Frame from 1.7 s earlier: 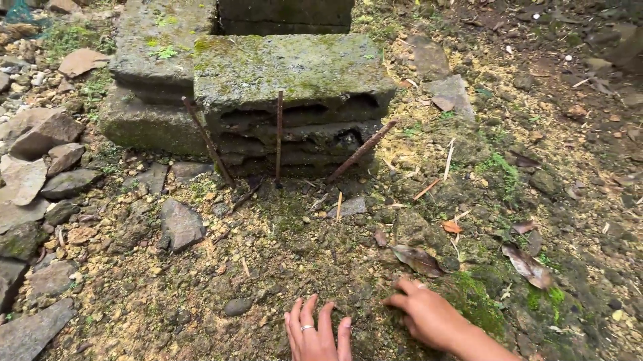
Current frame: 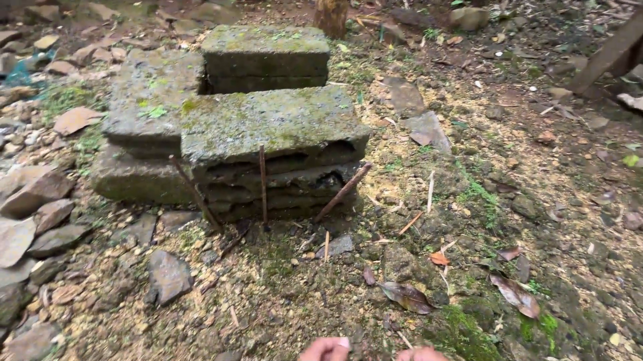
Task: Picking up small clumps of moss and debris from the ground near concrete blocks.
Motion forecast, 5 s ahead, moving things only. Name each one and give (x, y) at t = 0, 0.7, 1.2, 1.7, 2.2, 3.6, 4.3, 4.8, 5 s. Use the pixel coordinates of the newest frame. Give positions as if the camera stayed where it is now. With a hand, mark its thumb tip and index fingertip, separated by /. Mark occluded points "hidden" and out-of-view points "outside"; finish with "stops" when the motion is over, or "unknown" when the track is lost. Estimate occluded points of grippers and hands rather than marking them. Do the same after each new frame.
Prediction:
green moss clump: hidden (291, 320) (258, 346) (251, 341) (279, 328) stops
right hand: outside/(373, 349) (305, 330)/(300, 313) (250, 360)/(231, 355) (249, 344)/(240, 349) outside outside (103, 356)/(118, 343) (125, 319)/(131, 322) (159, 322)/(155, 317)

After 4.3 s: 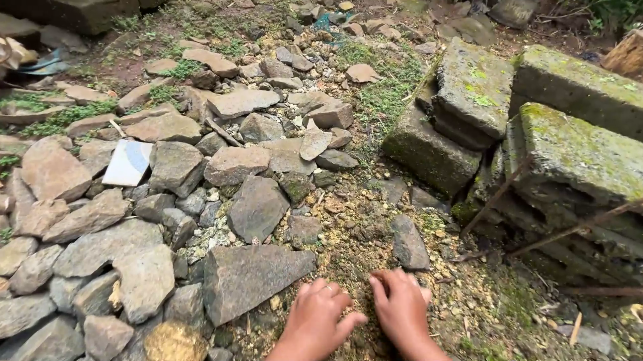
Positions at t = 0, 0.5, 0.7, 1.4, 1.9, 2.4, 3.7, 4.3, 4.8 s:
left hand: (366, 320)/(351, 307) (334, 287)/(337, 286) (351, 270)/(365, 254) (421, 357)/(418, 341) (391, 345)/(399, 342) (418, 360)/outside outside outside outside
right hand: (372, 279)/(375, 276) (392, 261)/(390, 266) (419, 284)/(413, 276) (420, 350)/(423, 338) (449, 339)/(447, 347) (483, 359)/(478, 352) outside outside outside

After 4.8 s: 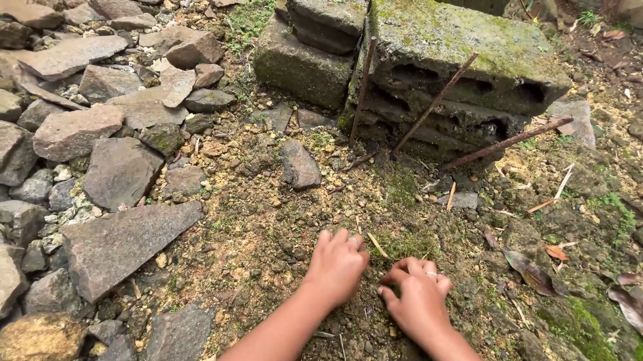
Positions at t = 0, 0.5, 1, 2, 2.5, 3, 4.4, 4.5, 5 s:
green moss clump: (408, 248) (408, 248) (408, 248) (408, 248) (408, 248) (408, 248) (407, 250) (408, 259) (386, 244)
left hand: (352, 277)/(358, 274) (355, 257)/(346, 265) (350, 285)/(344, 283) (370, 295)/(371, 281) (378, 295)/(378, 294) (385, 263)/(372, 255) (350, 239)/(360, 220) (349, 239)/(357, 222) (360, 270)/(364, 259)
right hand: (380, 287)/(383, 278) (363, 264)/(367, 268) (367, 259)/(366, 245) (386, 279)/(394, 274) (413, 261)/(413, 265) (394, 275)/(394, 268) (395, 249)/(393, 239) (408, 246)/(403, 228) (394, 244)/(406, 219)

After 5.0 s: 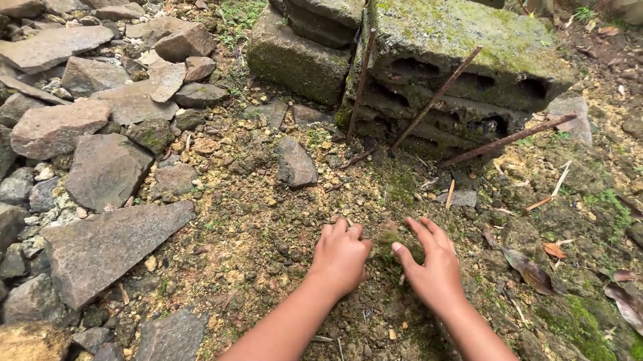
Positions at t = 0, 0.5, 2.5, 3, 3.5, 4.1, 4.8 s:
green moss clump: (388, 244) hidden (440, 259) (418, 265) stops
short pale twig: hidden (390, 249) (371, 258) stops
left hand: (361, 270)/(365, 258) (386, 242)/(391, 248) unknown
right hand: (397, 244)/(408, 218) (389, 255)/(394, 224) (450, 239)/(440, 235) (446, 222)/(440, 222) (424, 179)/(422, 180) (412, 161)/(411, 164) (409, 210)/(405, 203)

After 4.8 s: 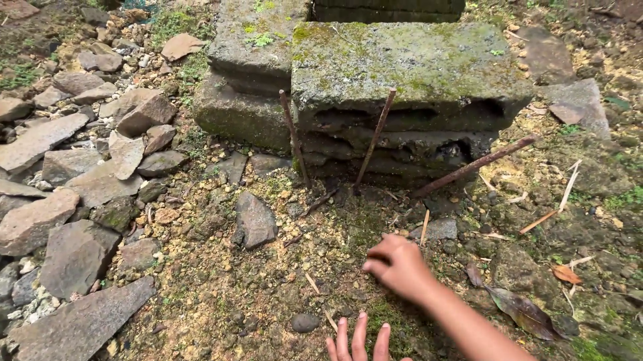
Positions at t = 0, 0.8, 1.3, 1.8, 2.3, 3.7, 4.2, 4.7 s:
left hand: (407, 356)/(386, 326) (407, 357)/(388, 326) (409, 355)/(390, 325) (405, 358)/(383, 346) (404, 356)/(383, 344) (403, 352)/(383, 349) (402, 352)/(380, 341) (403, 350)/(381, 341)
right hand: (368, 262)/(368, 252) (355, 263)/(355, 268) (351, 278)/(346, 281) (364, 276)/(364, 278) (376, 294)/(378, 294) (365, 302)/(364, 306) (389, 329)/(387, 333) (387, 312)/(391, 316)

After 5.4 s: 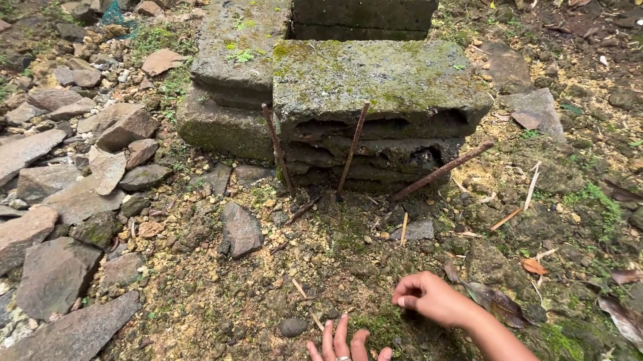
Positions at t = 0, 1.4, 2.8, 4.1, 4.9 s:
left hand: (388, 345)/(365, 337) (390, 349)/(363, 316) stops
right hand: (400, 299)/(396, 302) (398, 288)/(401, 290) (407, 286)/(412, 296) (426, 280)/(427, 278) (425, 287)/(422, 276)

